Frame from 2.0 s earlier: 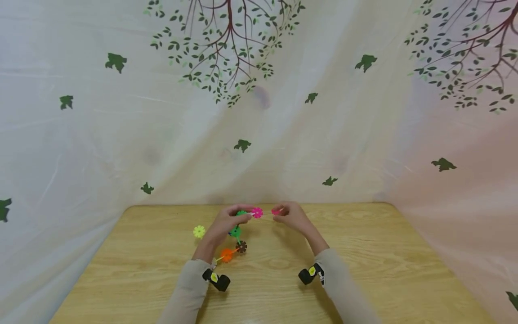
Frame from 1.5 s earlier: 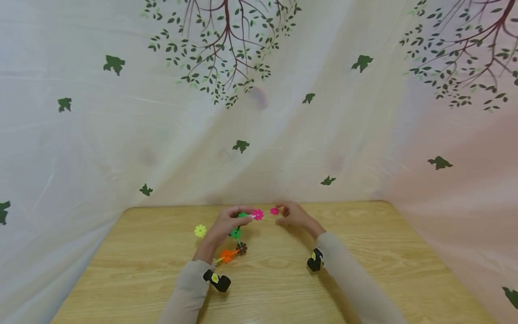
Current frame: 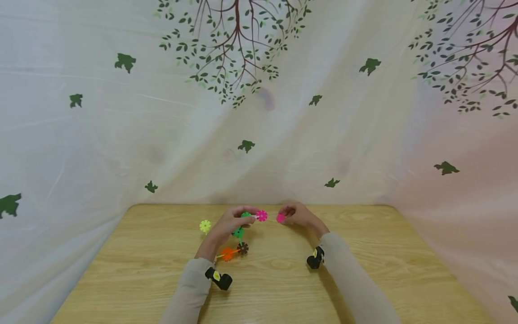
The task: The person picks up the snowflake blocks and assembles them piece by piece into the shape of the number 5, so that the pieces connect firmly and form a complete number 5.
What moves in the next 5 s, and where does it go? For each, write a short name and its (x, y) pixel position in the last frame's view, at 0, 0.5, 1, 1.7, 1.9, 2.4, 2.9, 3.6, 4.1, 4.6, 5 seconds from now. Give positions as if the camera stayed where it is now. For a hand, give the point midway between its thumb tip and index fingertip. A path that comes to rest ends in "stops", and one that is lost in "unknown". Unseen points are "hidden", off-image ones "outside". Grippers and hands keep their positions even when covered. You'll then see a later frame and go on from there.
multicolored snowflake block chain: (243, 248) (246, 248) (251, 247) (252, 247) (252, 248) (251, 250) (253, 251) (253, 253) stops
pink snowflake block: (281, 218) (283, 219) (271, 210) (264, 208) (262, 208) (262, 208) (262, 209) (263, 211) stops
right hand: (281, 218) (284, 219) (272, 210) (266, 209) (264, 209) (263, 208) (264, 209) (262, 212) stops

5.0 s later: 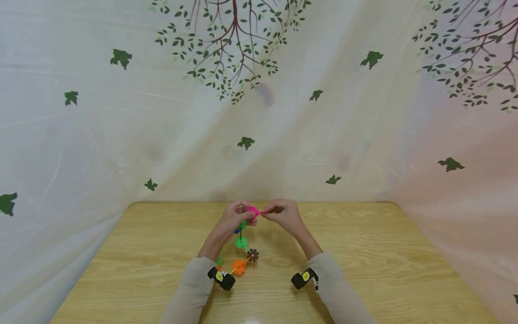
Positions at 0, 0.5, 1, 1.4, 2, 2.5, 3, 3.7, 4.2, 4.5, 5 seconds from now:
multicolored snowflake block chain: (253, 256) (251, 255) (247, 253) (244, 248) (243, 245) (243, 246) (244, 246) (246, 249) stops
pink snowflake block: (264, 212) (261, 213) (257, 212) hidden hidden hidden hidden hidden (252, 210) stops
blue snowflake block: hidden hidden hidden (246, 209) (246, 209) (246, 209) (247, 212) (264, 218) (270, 213) (266, 208) (262, 209)
left hand: (256, 211) (255, 212) (252, 211) (244, 207) (240, 204) (241, 206) (241, 206) (247, 207) stops
right hand: (262, 214) (261, 215) (258, 213) (261, 209) (251, 211) (246, 210) (248, 212) (264, 219) (271, 213) (267, 206) (264, 208)

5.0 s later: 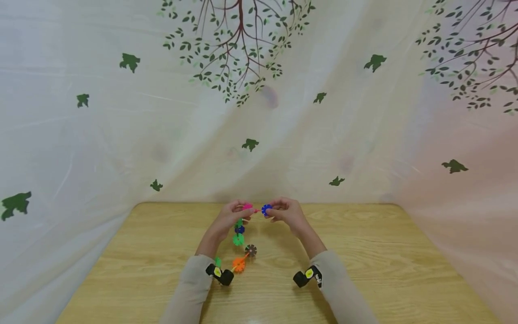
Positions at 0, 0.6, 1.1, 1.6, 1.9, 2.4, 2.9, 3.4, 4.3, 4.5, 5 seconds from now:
blue snowflake block: (266, 210) (264, 211) (265, 213) (267, 213) (265, 212) (263, 213) (257, 210) (249, 206) stops
left hand: (253, 208) (255, 209) (257, 209) (260, 211) (259, 209) (258, 211) (253, 210) (246, 207) stops
right hand: (268, 209) (265, 209) (268, 211) (270, 212) (268, 211) (265, 212) (264, 213) (253, 219) stops

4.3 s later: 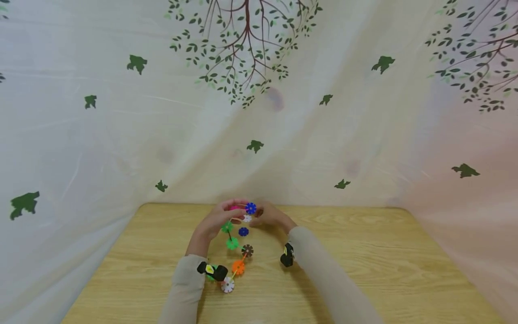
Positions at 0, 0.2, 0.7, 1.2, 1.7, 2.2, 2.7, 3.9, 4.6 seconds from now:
multicolored snowflake block chain: (247, 251) (247, 250) (247, 251) (251, 256) (259, 253) (264, 255) (265, 257) stops
white snowflake block: (248, 219) (248, 219) (254, 221) (266, 226) (269, 214) (267, 210) (265, 210) (264, 212) (262, 214)
right hand: (254, 222) (253, 223) (254, 222) (265, 225) (269, 213) (269, 209) (267, 210) (266, 213) (264, 214)

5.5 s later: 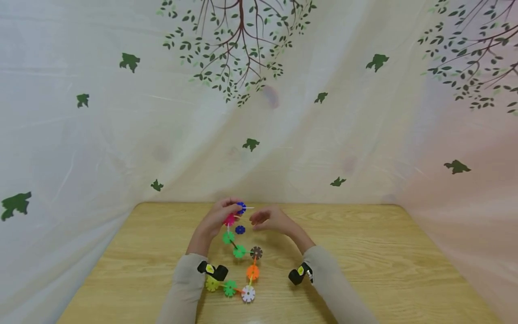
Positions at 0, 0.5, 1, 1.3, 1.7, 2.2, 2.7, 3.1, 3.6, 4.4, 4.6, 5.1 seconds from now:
multicolored snowflake block chain: (257, 253) (256, 252) (256, 253) (257, 254) (258, 256) (262, 258) stops
blue snowflake block: (241, 208) (240, 208) (241, 208) (243, 209) (247, 209) (249, 209) stops
white snowflake block: (249, 208) (248, 207) (249, 208) (251, 209) (254, 209) (258, 212) (261, 213) stops
blue snowflake block: (240, 229) (240, 229) (241, 231) (254, 233) (269, 234) (275, 221) (275, 211) (271, 211) stops
left hand: (243, 205) (242, 205) (242, 205) (246, 205) (250, 207) (255, 210) (256, 210) stops
right hand: (253, 224) (242, 229) (241, 231) (253, 234) (269, 235) (275, 219) (275, 209) (273, 208) stops

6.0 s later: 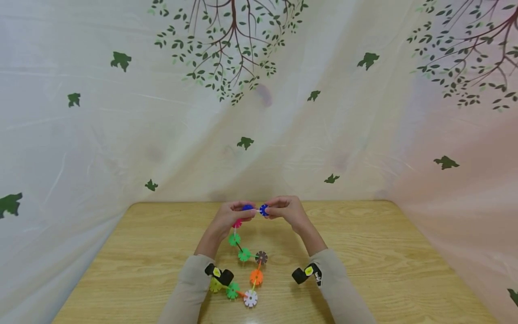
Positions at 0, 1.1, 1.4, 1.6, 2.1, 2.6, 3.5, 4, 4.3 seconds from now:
multicolored snowflake block chain: (261, 257) (263, 260) (263, 263) (265, 261) (270, 250) (276, 242) (276, 243) (267, 247) (262, 249)
pink snowflake block: hidden hidden hidden hidden (252, 210) (261, 202) (269, 201) (280, 207) (285, 215)
blue snowflake block: (248, 208) (250, 211) (252, 211) (253, 212) (257, 204) (267, 197) (275, 197) (287, 207) (292, 217)
white snowflake block: (257, 210) (258, 213) (260, 213) (260, 212) (266, 204) (274, 197) (282, 199) (293, 212) (297, 224)
blue snowflake block: (264, 210) (265, 213) (266, 213) (268, 212) (273, 204) (282, 197) (289, 201) (298, 218) (300, 229)
left hand: (257, 208) (258, 211) (257, 212) (253, 209) (238, 214) (235, 241) (232, 252) (228, 229) (229, 222)
right hand: (266, 207) (266, 210) (267, 210) (269, 208) (274, 201) (282, 194) (291, 199) (299, 216) (302, 229)

